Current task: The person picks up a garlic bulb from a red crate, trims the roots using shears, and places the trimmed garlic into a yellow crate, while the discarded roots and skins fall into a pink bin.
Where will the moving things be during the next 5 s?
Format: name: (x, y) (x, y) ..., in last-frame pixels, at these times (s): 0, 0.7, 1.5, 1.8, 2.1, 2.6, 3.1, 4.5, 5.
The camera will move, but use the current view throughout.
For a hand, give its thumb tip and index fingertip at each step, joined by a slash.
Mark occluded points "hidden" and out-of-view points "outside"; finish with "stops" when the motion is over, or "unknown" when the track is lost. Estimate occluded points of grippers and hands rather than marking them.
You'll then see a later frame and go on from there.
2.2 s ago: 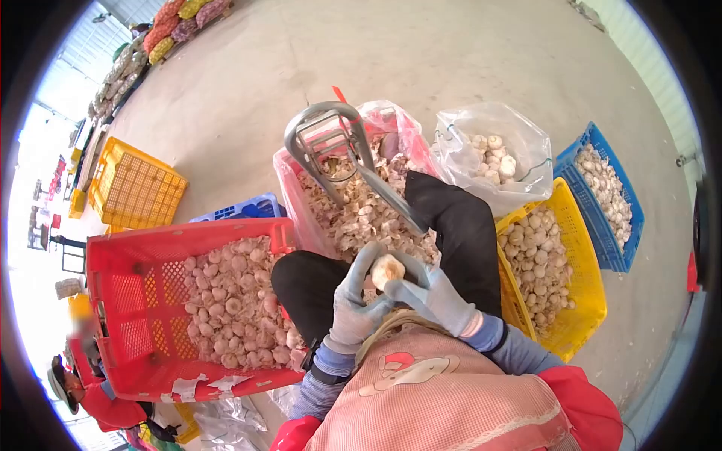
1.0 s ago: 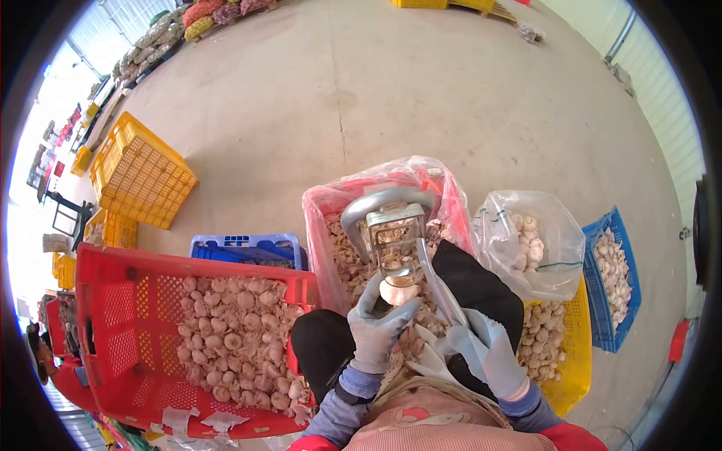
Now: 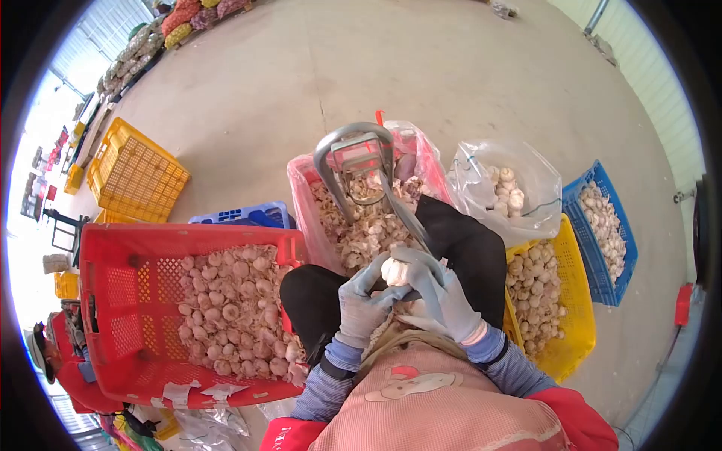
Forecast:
garlic bulb: (395, 271) (383, 275) (361, 223) (374, 267) (482, 238) hidden hidden hidden hidden
left hand: (405, 284)/(390, 257) (381, 286)/(375, 259) (376, 226)/(363, 218) (380, 261)/(382, 263) (423, 269)/(429, 269) (217, 307)/(215, 304) (219, 269)/(202, 265) (308, 283)/(305, 271) (246, 280)/(229, 278)
right hand: (414, 271)/(401, 262) (420, 272)/(421, 259) (410, 225)/(413, 223) (404, 279)/(415, 234) (465, 249)/(476, 219) (396, 234)/(407, 210) (400, 222)/(400, 211) (393, 223)/(402, 208) (403, 221)/(405, 207)

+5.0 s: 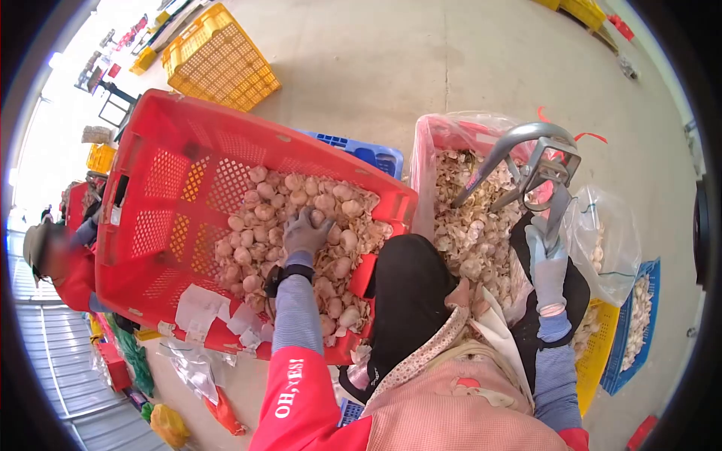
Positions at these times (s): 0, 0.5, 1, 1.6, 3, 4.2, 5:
metal lever garlic cutter: (553, 186) (555, 190) (549, 198) (572, 220) (566, 189) (568, 189) (536, 190)
garlic bulb: (316, 218) (333, 251) (618, 372) (527, 319) (520, 227) (525, 232) (525, 220)
left hand: (325, 219)/(304, 209) (300, 233)/(326, 218) (626, 363)/(630, 341) (536, 295)/(532, 256) (531, 247)/(510, 207) (525, 247)/(527, 228) (512, 222)/(528, 214)
right hand: (533, 236)/(537, 223) (532, 235)/(536, 224) (536, 237)/(546, 225) (562, 318)/(551, 299) (561, 274)/(557, 274) (563, 278)/(554, 273) (537, 255)/(545, 242)

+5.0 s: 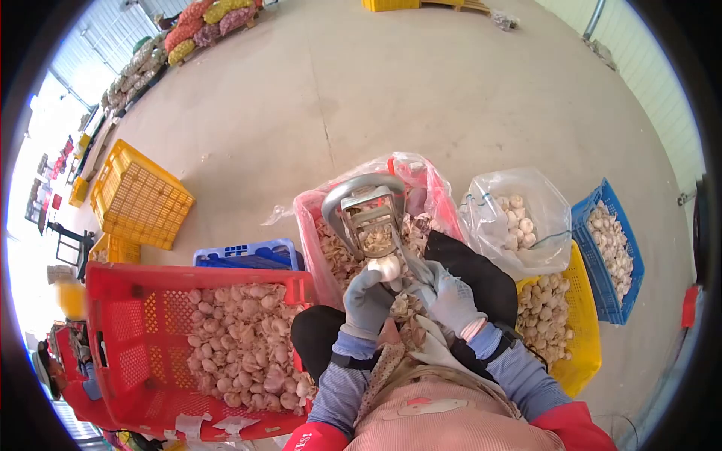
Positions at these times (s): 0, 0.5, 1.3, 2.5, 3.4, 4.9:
metal lever garlic cutter: (390, 231) (396, 245) (396, 245) (393, 235) (394, 231) (388, 244)
garlic bulb: (385, 267) (425, 332) hidden hidden hidden hidden
garlic bulb: hidden hidden (208, 337) (377, 284) (385, 269) (423, 352)
left hand: (370, 276)/(388, 258) (421, 349)/(415, 326) (215, 340)/(213, 334) (380, 295)/(373, 267) (377, 275)/(390, 263) (436, 359)/(437, 341)
right hand: (419, 287)/(428, 267) (431, 338)/(426, 320) (543, 239)/(543, 217) (432, 309)/(430, 301) (420, 295)/(431, 273) (441, 328)/(428, 334)

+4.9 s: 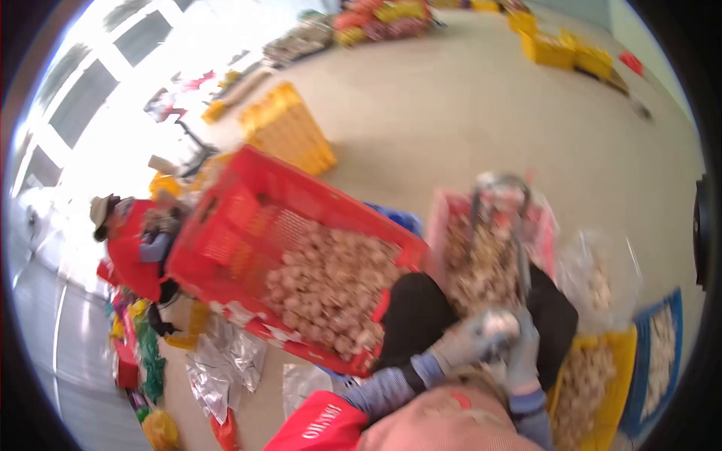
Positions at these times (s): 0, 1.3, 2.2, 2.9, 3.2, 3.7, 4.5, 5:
garlic bulb: hidden hidden (438, 249) (497, 252) (495, 248) (494, 286) (487, 262) (489, 251)
left hand: (508, 334)/(513, 324) (333, 265)/(327, 267) (427, 257)/(432, 233) (500, 260)/(493, 242) (499, 256)/(489, 240) (484, 283)/(488, 288) (477, 265)/(486, 248) (488, 259)/(485, 242)
right hand: (521, 311)/(509, 314) (470, 333)/(475, 315) (515, 275)/(517, 274) (525, 280)/(528, 279) (513, 281)/(524, 276) (494, 288)/(501, 277) (523, 268)/(521, 272) (513, 270)/(524, 265)

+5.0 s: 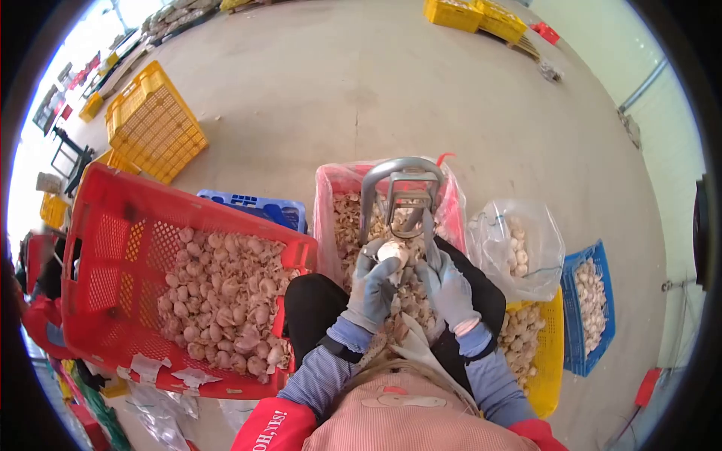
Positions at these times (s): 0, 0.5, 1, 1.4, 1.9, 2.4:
garlic bulb: (393, 254) (395, 317) (534, 272) hidden hidden hidden
garlic bulb: hidden hidden hidden hidden (257, 276) (342, 276)
left hand: (394, 265)/(386, 241) (385, 329)/(388, 294) (378, 299)/(381, 277) (202, 293)/(198, 287) (242, 271)/(249, 273) (348, 289)/(338, 252)
right hand: (424, 268)/(436, 257) (432, 301)/(427, 293) (550, 268)/(520, 272) (443, 309)/(432, 297) (409, 320)/(404, 304) (457, 286)/(441, 283)

